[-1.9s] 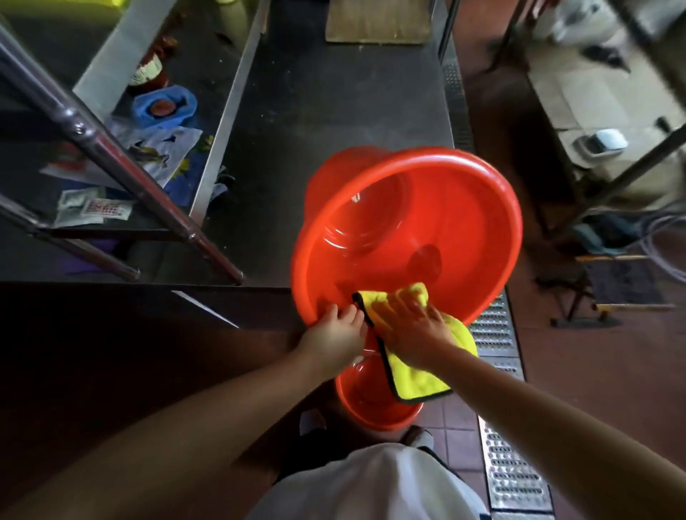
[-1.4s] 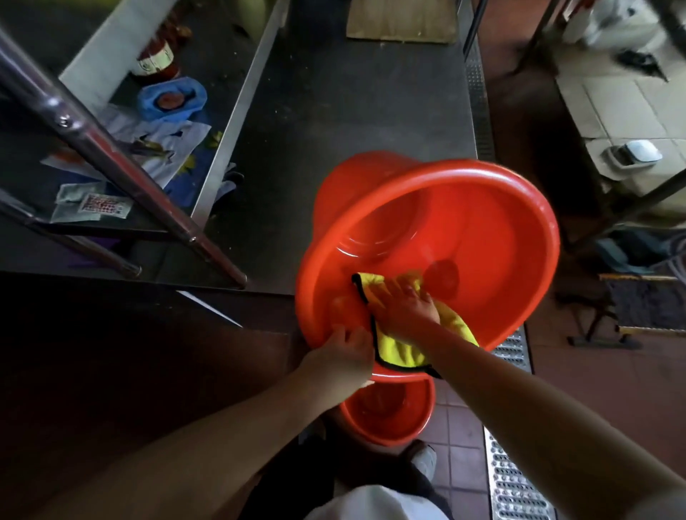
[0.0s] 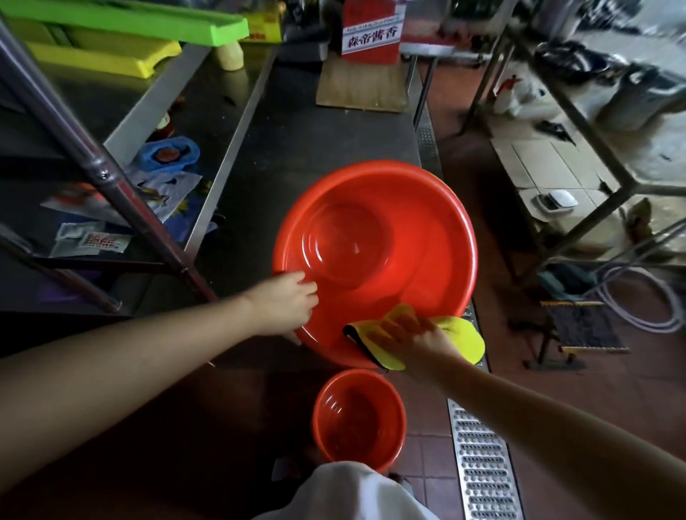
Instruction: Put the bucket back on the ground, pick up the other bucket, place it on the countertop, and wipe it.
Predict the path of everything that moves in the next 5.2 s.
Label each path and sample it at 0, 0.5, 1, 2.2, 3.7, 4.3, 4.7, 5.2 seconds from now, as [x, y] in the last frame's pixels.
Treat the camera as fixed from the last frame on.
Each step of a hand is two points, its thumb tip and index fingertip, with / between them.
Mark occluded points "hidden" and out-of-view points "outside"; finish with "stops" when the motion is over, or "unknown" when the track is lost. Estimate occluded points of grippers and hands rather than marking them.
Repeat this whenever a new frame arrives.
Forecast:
large red plastic bucket: [375, 261] [382, 259] [396, 280] [399, 281] [390, 250] [341, 228] [393, 246] [393, 242]
yellow cloth with black trim: [416, 338] [418, 338] [395, 350] [407, 374] [352, 250] [351, 251] [393, 268] [390, 269]
left hand: [304, 340]/[301, 310] [360, 366]/[339, 347] [347, 368]/[341, 366] [357, 390]/[349, 376] [380, 357]/[354, 333] [373, 291]/[358, 276] [418, 315]/[397, 306] [385, 253]/[385, 222]
right hand: [415, 374]/[385, 343] [384, 370]/[376, 328] [359, 334]/[359, 313] [371, 357]/[366, 330] [350, 251]/[345, 234] [383, 233]/[375, 224] [407, 229]/[402, 232] [388, 237]/[381, 228]

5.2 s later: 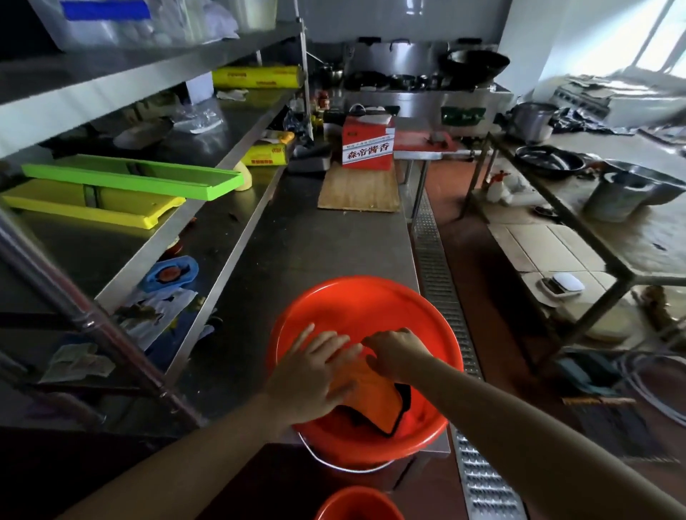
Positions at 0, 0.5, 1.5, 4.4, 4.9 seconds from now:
large red plastic bucket: [364, 370] [361, 359] [356, 353] [357, 358] [353, 370]
yellow cloth with black trim: [370, 390] [352, 375] [359, 387] hidden hidden
left hand: [355, 383]/[358, 347] [310, 320]/[314, 296] [305, 322]/[312, 299] [306, 320]/[315, 302] [330, 366]/[342, 354]
right hand: [367, 355]/[362, 344] [339, 391]/[342, 354] [339, 387]/[339, 369] unknown

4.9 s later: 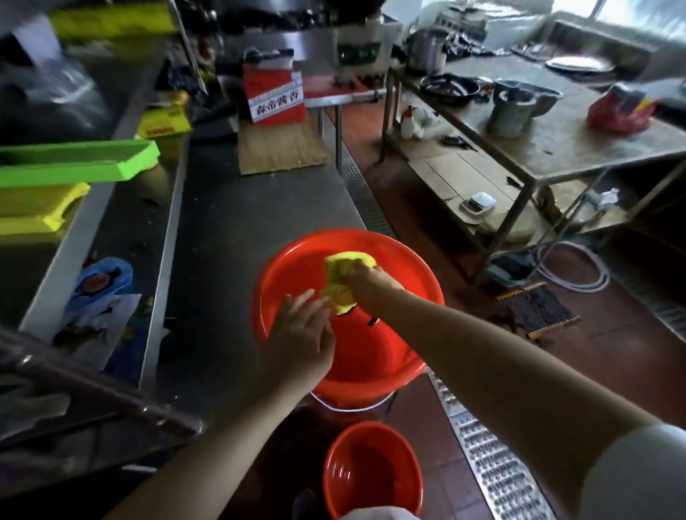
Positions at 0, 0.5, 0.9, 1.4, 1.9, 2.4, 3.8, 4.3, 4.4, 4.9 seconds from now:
large red plastic bucket: [348, 318] [364, 332] [371, 341] [379, 361] [377, 357] [380, 355] [370, 355] [377, 354] stops
yellow cloth with black trim: hidden [448, 256] [466, 300] [430, 351] [429, 343] [395, 325] [370, 309] [358, 344] [360, 336] [370, 357]
left hand: [326, 322]/[332, 308] [434, 387]/[428, 350] [391, 327]/[388, 305] [330, 305]/[311, 287] [339, 329]/[327, 282] [320, 304]/[321, 275] [303, 311]/[308, 295] [299, 318]/[306, 296] stops

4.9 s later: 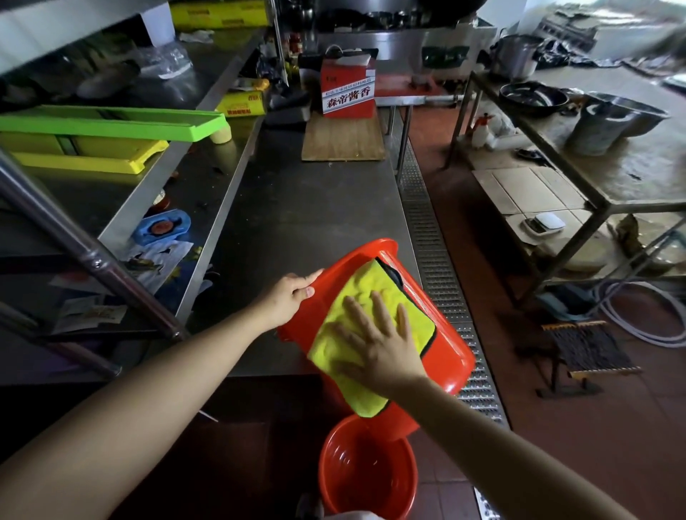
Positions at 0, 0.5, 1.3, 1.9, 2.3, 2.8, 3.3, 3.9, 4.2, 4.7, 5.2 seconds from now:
large red plastic bucket: [377, 338] [382, 336] [377, 329] [377, 330] [379, 329] [376, 332] [372, 332] [371, 334] [368, 337] [371, 336] [363, 344]
yellow cloth with black trim: [370, 335] [382, 341] [421, 339] [431, 353] [410, 368] [361, 316] [413, 368] [412, 355] [415, 371] [378, 318] [414, 378]
left hand: [313, 286]/[321, 269] [317, 282]/[326, 265] [324, 271]/[335, 251] [328, 268]/[337, 247] [332, 267]/[340, 248] [326, 271]/[336, 254] [322, 278]/[332, 258] [313, 283]/[324, 263] [301, 296]/[312, 274] [289, 305]/[301, 282] [335, 262]/[336, 245]
right hand: [336, 369]/[334, 323] [341, 377]/[342, 328] [383, 353]/[393, 305] [407, 355]/[420, 313] [372, 393]/[382, 345] [329, 333]/[343, 294] [382, 376]/[394, 334] [386, 356]/[399, 321] [388, 372]/[395, 334] [355, 315]/[365, 284] [388, 381]/[397, 344]

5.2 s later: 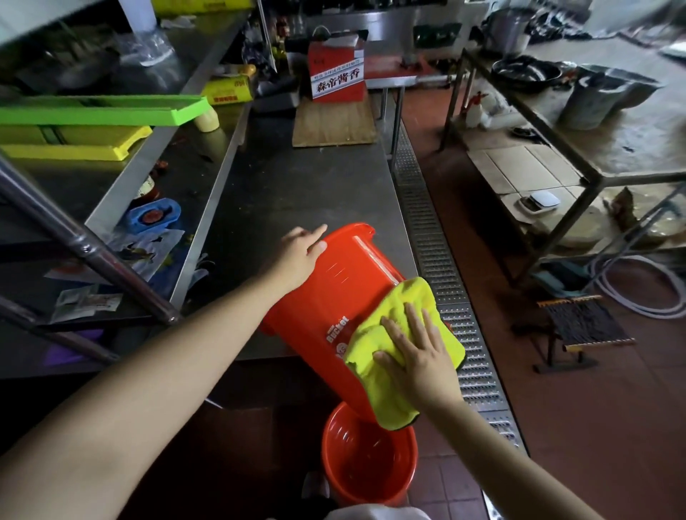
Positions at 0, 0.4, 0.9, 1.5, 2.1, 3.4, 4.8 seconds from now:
large red plastic bucket: [354, 319] [347, 328] [337, 335] [348, 342] [365, 302] [353, 308] [349, 309]
yellow cloth with black trim: [404, 350] [345, 296] [398, 361] [398, 369] [359, 279] [358, 279] [380, 292]
left hand: [323, 240]/[323, 224] [309, 250]/[312, 238] [296, 266]/[301, 252] [333, 248]/[328, 254] [319, 240]/[320, 234] [316, 243]/[314, 228] [325, 238]/[317, 236]
right hand: [378, 353]/[386, 318] [321, 288]/[329, 260] [381, 358]/[385, 331] [380, 363]/[383, 339] [332, 273]/[340, 253] [316, 287]/[338, 249] [371, 290]/[376, 261]

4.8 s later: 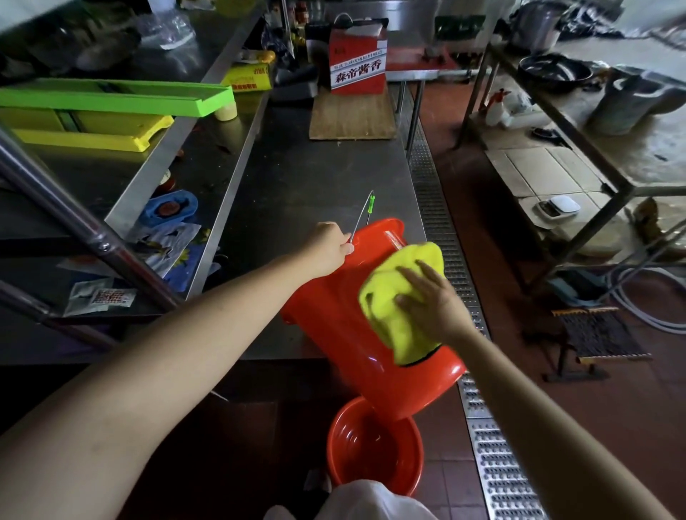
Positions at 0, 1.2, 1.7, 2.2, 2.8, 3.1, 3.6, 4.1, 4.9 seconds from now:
large red plastic bucket: [373, 318] [380, 325] [383, 325] [379, 318] [382, 326] [373, 330] [370, 330] [378, 326] [381, 298]
yellow cloth with black trim: [405, 302] [435, 357] [362, 304] [418, 375] [376, 296] [434, 375] [366, 288] [417, 354] [372, 273]
left hand: [351, 243]/[342, 240] [358, 251]/[351, 237] [358, 251]/[354, 241] [360, 252]/[355, 237] [348, 258]/[343, 245] [334, 267]/[330, 253] [305, 279]/[307, 267] [355, 257]/[353, 230] [332, 228]/[334, 228]
right hand: [396, 300]/[402, 269] [396, 372]/[422, 325] [318, 327]/[332, 289] [377, 407]/[389, 364] [336, 307]/[352, 271] [398, 387]/[413, 347] [327, 292]/[338, 257] [380, 363]/[392, 323] [338, 280]/[347, 250]

